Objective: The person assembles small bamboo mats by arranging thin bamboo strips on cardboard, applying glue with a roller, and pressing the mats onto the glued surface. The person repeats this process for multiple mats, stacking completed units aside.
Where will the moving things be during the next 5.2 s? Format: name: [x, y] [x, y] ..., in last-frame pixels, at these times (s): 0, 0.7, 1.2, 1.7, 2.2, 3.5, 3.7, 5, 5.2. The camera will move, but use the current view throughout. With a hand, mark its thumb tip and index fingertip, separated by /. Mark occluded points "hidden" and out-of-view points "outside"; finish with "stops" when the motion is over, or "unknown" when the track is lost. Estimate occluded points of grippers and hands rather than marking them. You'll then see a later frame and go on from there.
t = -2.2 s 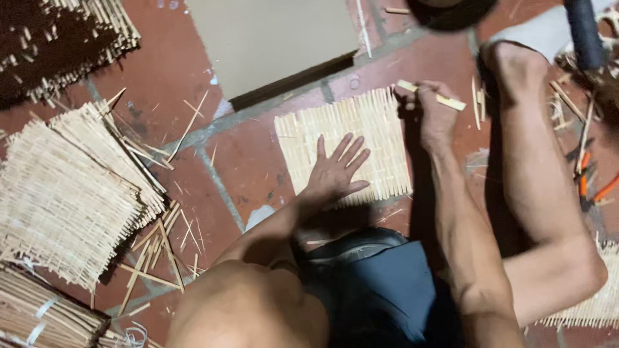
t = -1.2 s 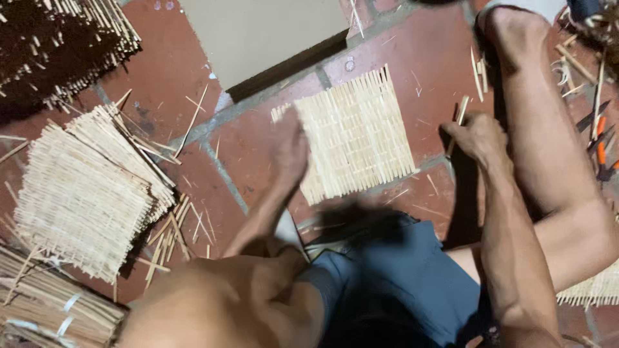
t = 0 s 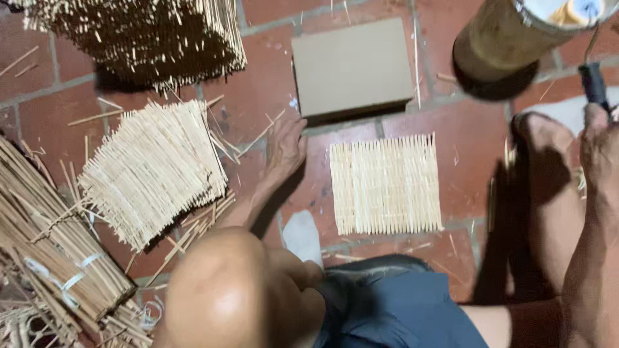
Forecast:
glue roller with dark handle: [590, 48] outside [539, 16] outside outside [347, 63] [393, 57] [408, 68] [334, 48]
left hand: [301, 138]/[302, 123] [313, 156]/[310, 141] [364, 209]/[367, 195] [369, 201]/[370, 182] [370, 196]/[372, 178] stops
right hand: [568, 122]/[605, 97] outside [561, 21]/[591, 15] outside [592, 52]/[602, 54] [402, 60]/[407, 52] [445, 56]/[444, 33] [467, 60]/[461, 40] [388, 33]/[386, 24]

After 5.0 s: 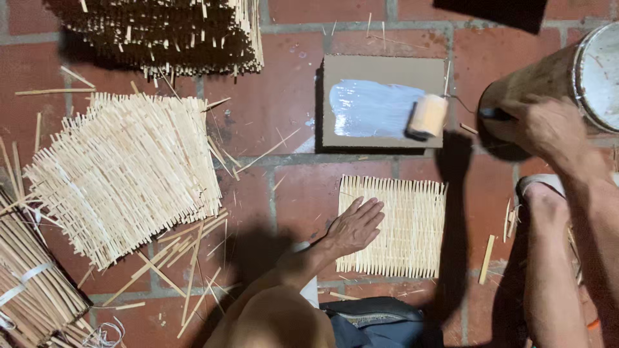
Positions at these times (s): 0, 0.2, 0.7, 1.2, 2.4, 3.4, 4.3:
glue roller with dark handle: [440, 114] [370, 74] [434, 66] [420, 61] [428, 134] [347, 126] [477, 128]
right hand: [501, 123]/[499, 100] [430, 74]/[428, 63] [498, 61]/[490, 45] [478, 61]/[474, 50] [425, 181]/[433, 177] [353, 176]/[359, 169] [496, 162]/[507, 152]

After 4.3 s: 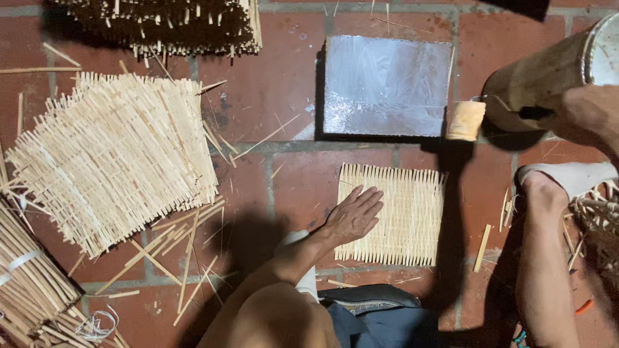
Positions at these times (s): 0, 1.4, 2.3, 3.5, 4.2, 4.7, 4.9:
glue roller with dark handle: [478, 117] outside [614, 207] stops
cardboard sheet: [387, 87] [387, 87] [387, 87] [417, 134] [364, 204] stops
left hand: [376, 221]/[380, 201] [368, 213]/[371, 191] [291, 134]/[292, 128] [300, 118]/[317, 129] [305, 210]/[305, 202] [305, 216]/[310, 211] [308, 217]/[314, 209]
right hand: [496, 152]/[507, 142] [525, 179]/[531, 167] [574, 161]/[574, 149] [546, 155]/[513, 151] [418, 234]/[419, 219] [422, 235]/[418, 221] [425, 234]/[421, 218]

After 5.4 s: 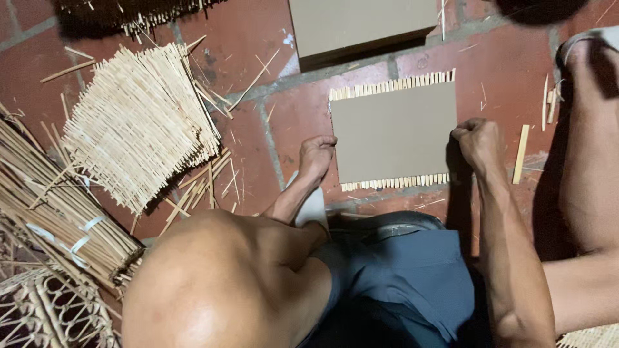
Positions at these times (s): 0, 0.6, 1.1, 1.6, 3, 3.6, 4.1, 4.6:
woven bamboo mat: [394, 86] [381, 121] [403, 141] [371, 117] [333, 27] [336, 25] [337, 29] [336, 31]
cardboard sheet: [394, 132] [381, 129] [532, 144] [462, 94] hidden hidden hidden hidden
left hand: [328, 148]/[334, 139] [338, 127]/[346, 126] [292, 82]/[335, 76] [295, 133]/[303, 112] [277, 27]/outside [280, 27]/outside [279, 30]/outside [276, 36]/[260, 7]
right hand: [458, 132]/[460, 129] [434, 168]/[445, 167] [487, 187]/[474, 177] [440, 141]/[449, 121] [401, 65]/[403, 59] [395, 70]/[418, 51] [423, 75]/[406, 84] [404, 83]/[400, 90]

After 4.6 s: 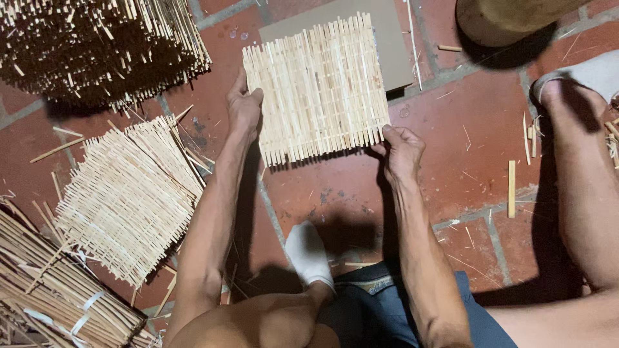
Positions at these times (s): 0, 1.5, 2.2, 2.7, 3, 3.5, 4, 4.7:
woven bamboo mat: [316, 90] [322, 88] [329, 84] [327, 86] stops
left hand: [260, 93]/[242, 68] [261, 118]/[255, 105] [270, 136]/[270, 128] [272, 140]/[270, 130] [272, 137]/[269, 127] [267, 127]/[259, 118] [261, 90]/[262, 74] [271, 110]/[274, 110]
right hand: [387, 126]/[384, 133] [393, 98]/[394, 92] [392, 98]/[392, 90] [392, 100]/[390, 88] [385, 92]/[390, 83] [399, 80]/[403, 76] [389, 68]/[393, 64] [413, 82]/[412, 79]

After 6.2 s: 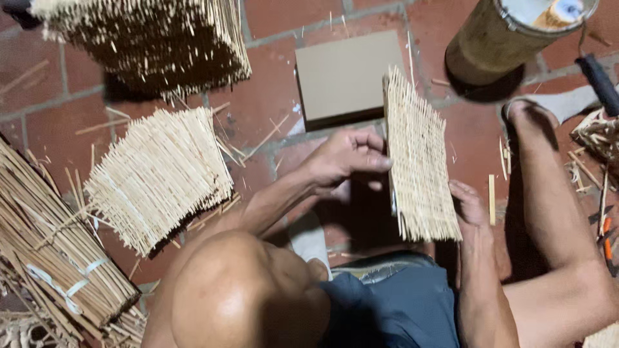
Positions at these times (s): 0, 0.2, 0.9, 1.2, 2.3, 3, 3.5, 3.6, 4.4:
woven bamboo mat: [420, 162] [418, 157] [378, 127] [329, 98] outside outside outside outside outside
left hand: [385, 162]/[387, 157] [389, 150]/[389, 145] [324, 127]/[331, 127] [263, 124]/[266, 122] outside outside outside outside [65, 5]/[69, 16]
right hand: [450, 186]/[439, 181] [445, 184]/[434, 180] [431, 152]/[423, 150] [404, 114]/[402, 114] outside outside outside outside outside/[318, 19]

